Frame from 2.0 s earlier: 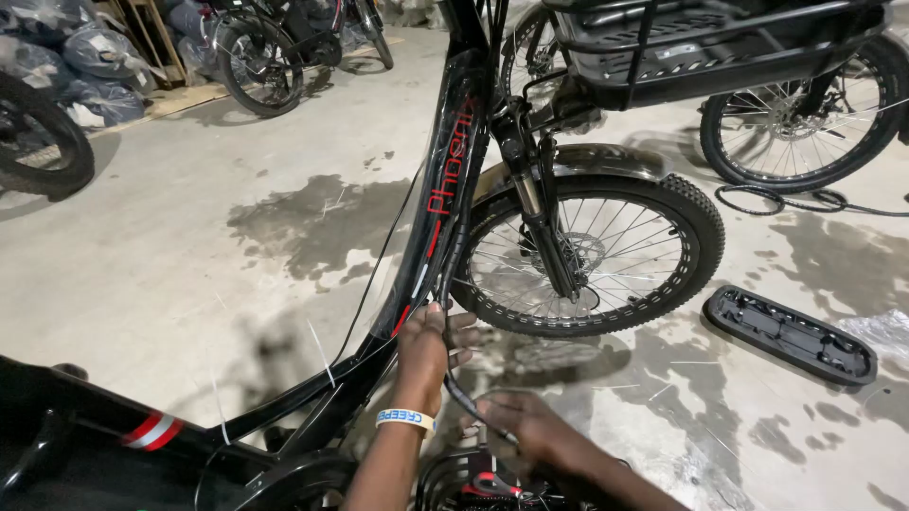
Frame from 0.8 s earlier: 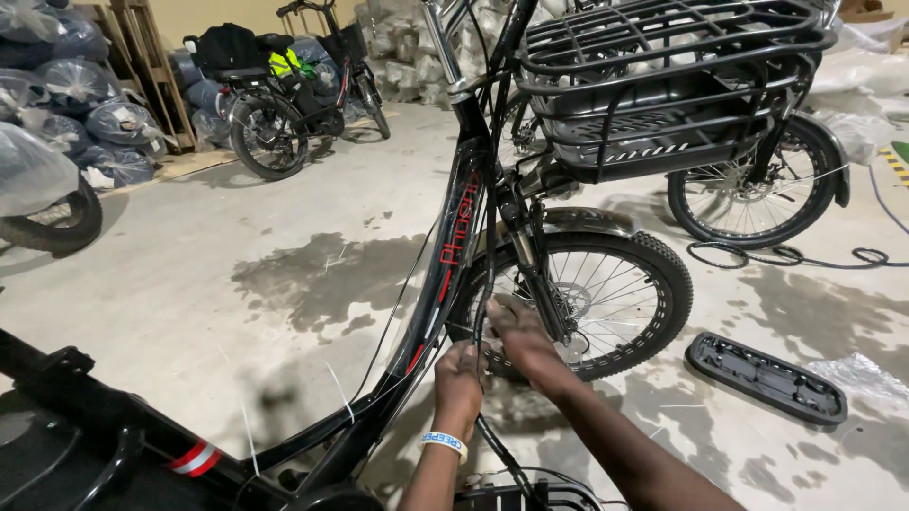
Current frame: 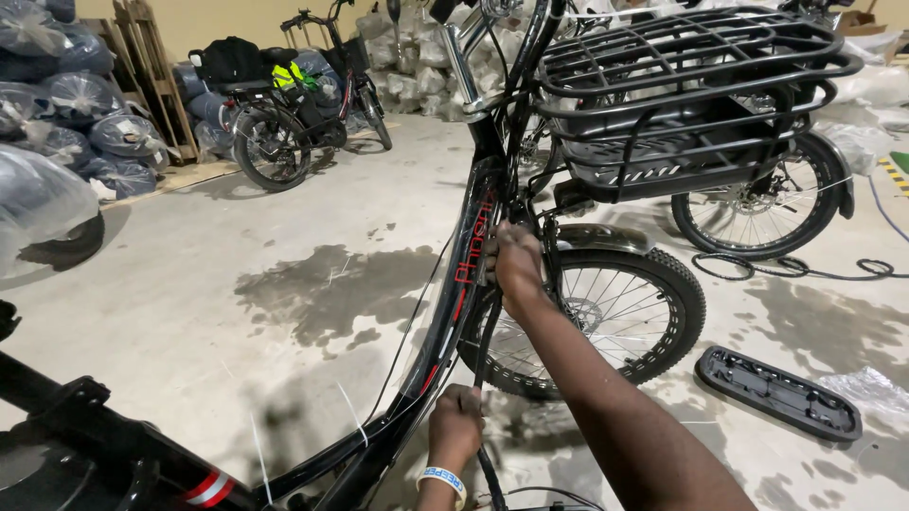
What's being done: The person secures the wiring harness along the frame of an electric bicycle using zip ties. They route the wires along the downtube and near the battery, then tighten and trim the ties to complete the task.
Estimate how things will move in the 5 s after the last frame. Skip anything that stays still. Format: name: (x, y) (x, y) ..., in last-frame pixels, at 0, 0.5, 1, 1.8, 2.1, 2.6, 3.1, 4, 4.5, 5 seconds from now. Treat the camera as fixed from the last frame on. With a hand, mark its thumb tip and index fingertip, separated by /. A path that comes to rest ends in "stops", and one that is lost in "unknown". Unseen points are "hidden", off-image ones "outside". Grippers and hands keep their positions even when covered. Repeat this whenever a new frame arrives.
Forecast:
black wrapped wiring harness: (480, 372) (486, 351) (485, 345) (462, 384) (494, 390) (507, 418) stops
left hand: (471, 388)/(479, 405) (467, 377)/(463, 371) (424, 360)/(428, 346) (444, 353)/(416, 337) (478, 380)/(466, 368) (483, 394)/(483, 391) (485, 405)/(488, 405) (481, 380)/(477, 378) (519, 389)/(516, 382) (518, 376)/(513, 371)
right hand: (502, 227)/(493, 229) (511, 234)/(526, 214) (496, 264)/(492, 280) (462, 425)/(458, 395) (503, 454)/(507, 445) (499, 503)/(504, 497) outside outside outside outside

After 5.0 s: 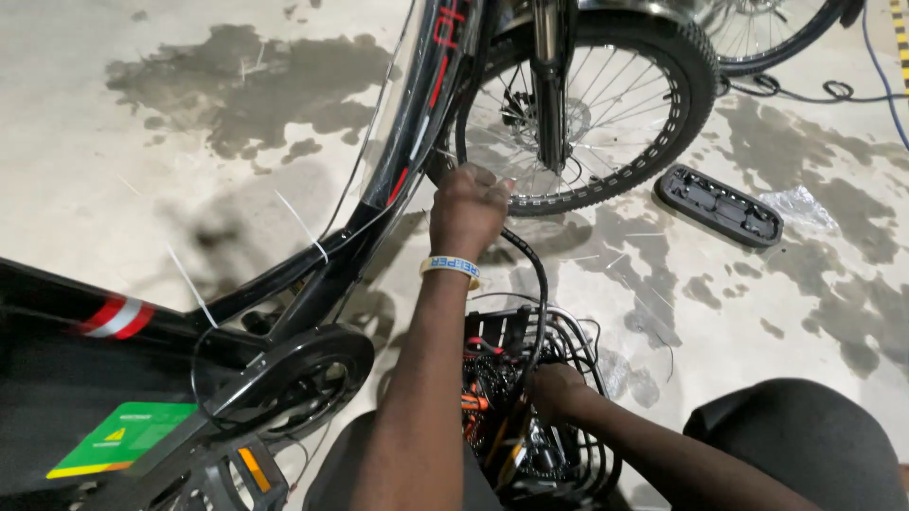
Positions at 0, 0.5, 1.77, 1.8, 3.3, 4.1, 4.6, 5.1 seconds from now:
white zip tie: hidden (516, 202) (485, 60) (486, 58) (505, 71) (472, 62) (494, 53) (498, 68)
left hand: (503, 185)/(496, 180) (502, 202)/(507, 201) (501, 59)/(486, 28) (509, 53)/(491, 23) (432, 1)/outside outside/(475, 9) outside/(456, 17) (419, 32)/(414, 30)
right hand: (533, 398)/(536, 396) (530, 225)/(524, 217) (497, 76)/(497, 77) (495, 74)/(497, 76) (495, 58)/(487, 64) (481, 72)/(471, 65) (518, 60)/(513, 56) (530, 56)/(519, 53)

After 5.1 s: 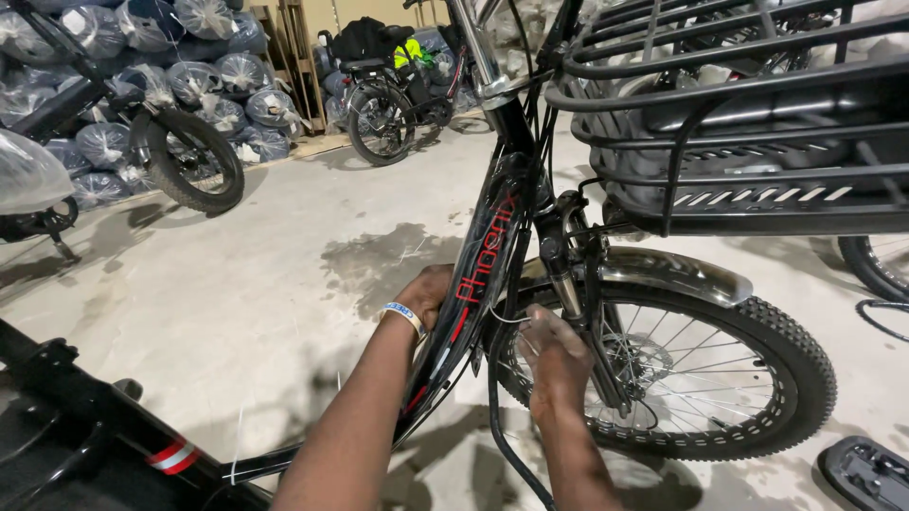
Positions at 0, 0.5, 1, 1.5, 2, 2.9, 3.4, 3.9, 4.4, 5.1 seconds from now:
white zip tie: (508, 319) (486, 328) (497, 325) (509, 330) (499, 336) (504, 323) (521, 315) stops
left hand: (465, 277)/(472, 271) (458, 272)/(459, 270) (460, 264)/(458, 269) (482, 325)/(501, 305) (483, 283)/(503, 269) (497, 290)/(449, 260) (503, 314)/(516, 300) (513, 325)/(525, 301) (508, 322)/(526, 300) (506, 324)/(519, 311)
right hand: (537, 315)/(534, 308) (506, 308)/(514, 303) (513, 306)/(515, 294) (521, 322)/(519, 321) (520, 323)/(520, 311) (530, 322)/(528, 316) (530, 315)/(536, 310) (533, 326)/(545, 319) (534, 323)/(543, 318) (533, 324)/(538, 315)

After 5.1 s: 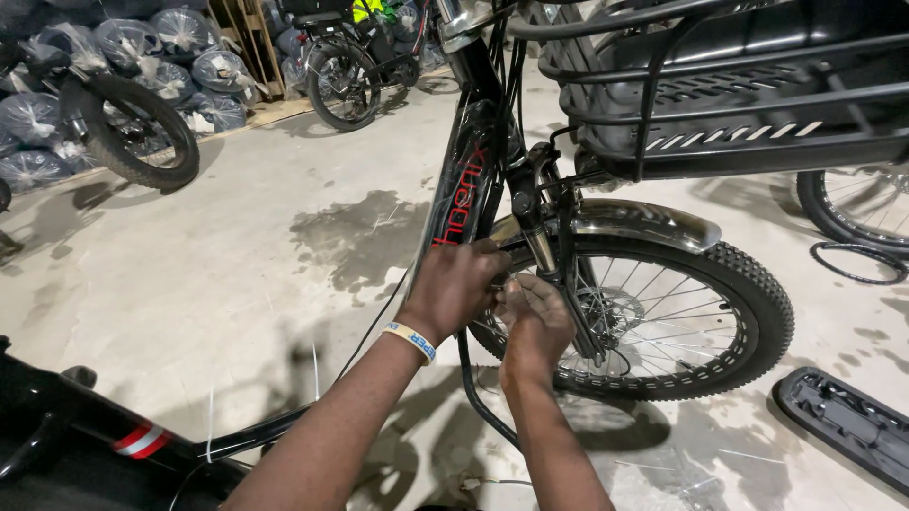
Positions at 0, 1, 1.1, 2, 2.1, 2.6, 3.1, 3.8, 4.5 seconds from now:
left hand: (487, 287)/(499, 273) (476, 278)/(482, 265) (474, 274)/(483, 261) (479, 280)/(482, 269) (473, 281)/(476, 272) (492, 303)/(483, 280) (483, 292)/(474, 284) (472, 282)/(439, 254) (478, 289)/(470, 275)
right hand: (514, 286)/(519, 276) (522, 287)/(525, 280) (529, 285)/(531, 277) (504, 274)/(500, 281) (503, 282)/(498, 286) (517, 293)/(507, 297) (501, 279)/(504, 277) (532, 283)/(527, 284) (492, 272)/(500, 271)

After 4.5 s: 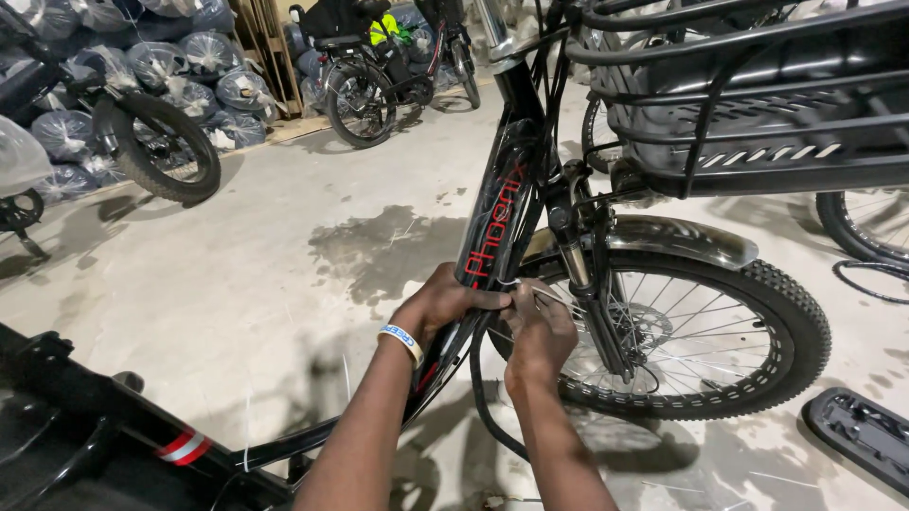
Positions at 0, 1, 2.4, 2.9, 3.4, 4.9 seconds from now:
white zip tie: (523, 284) (516, 284) (533, 277) (528, 271) (528, 271) (516, 243)
bicycle front wheel with chrome fender and fork: (650, 329) (650, 329) (650, 329) (650, 328) (640, 308) (578, 312)
left hand: (512, 300)/(502, 287) (510, 289)/(456, 249) (506, 291)/(460, 276) (506, 289)/(469, 284) (504, 280)/(468, 277) (499, 284)/(451, 260)
right hand: (524, 285)/(531, 284) (529, 275)/(529, 281) (564, 273)/(562, 291) (551, 228)/(627, 207) (574, 216)/(608, 194) (513, 249)/(514, 246)

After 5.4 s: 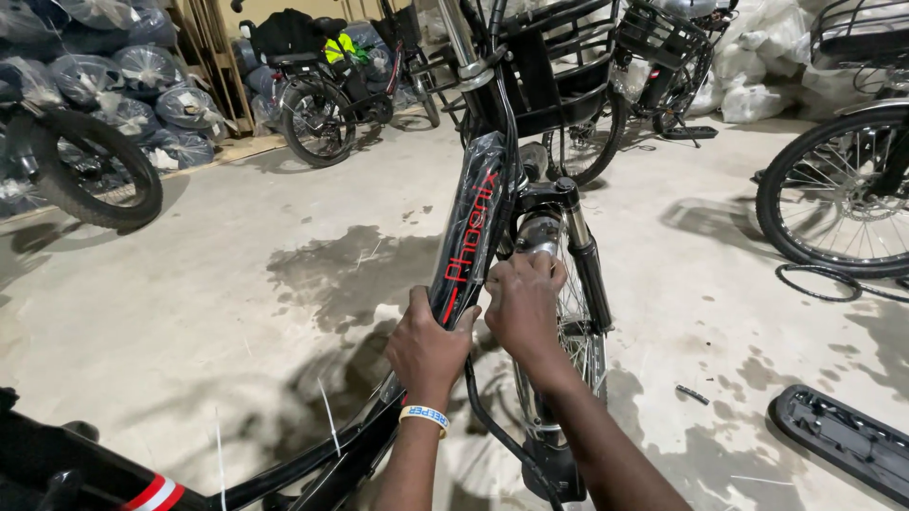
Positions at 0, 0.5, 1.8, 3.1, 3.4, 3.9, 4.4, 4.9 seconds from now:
white zip tie: (490, 282) (486, 283) (488, 283) (530, 275) stops
bicycle front wheel with chrome fender and fork: (557, 343) (557, 343) (557, 343) (592, 333) (599, 328) (589, 319) (562, 324) (562, 332)
left hand: (479, 314)/(429, 298) (484, 294)/(432, 268) (484, 285)/(434, 266) (481, 298)/(448, 290) (485, 297)/(449, 288) (471, 317)/(442, 305) (467, 325)/(438, 312) (468, 326)/(441, 314)
right hand: (495, 296)/(495, 290) (489, 292)/(494, 288) (490, 299)/(491, 290) (568, 330)/(583, 257) (573, 313)/(581, 246) (558, 303)/(575, 248) (517, 339)/(554, 313) (509, 349)/(558, 304)

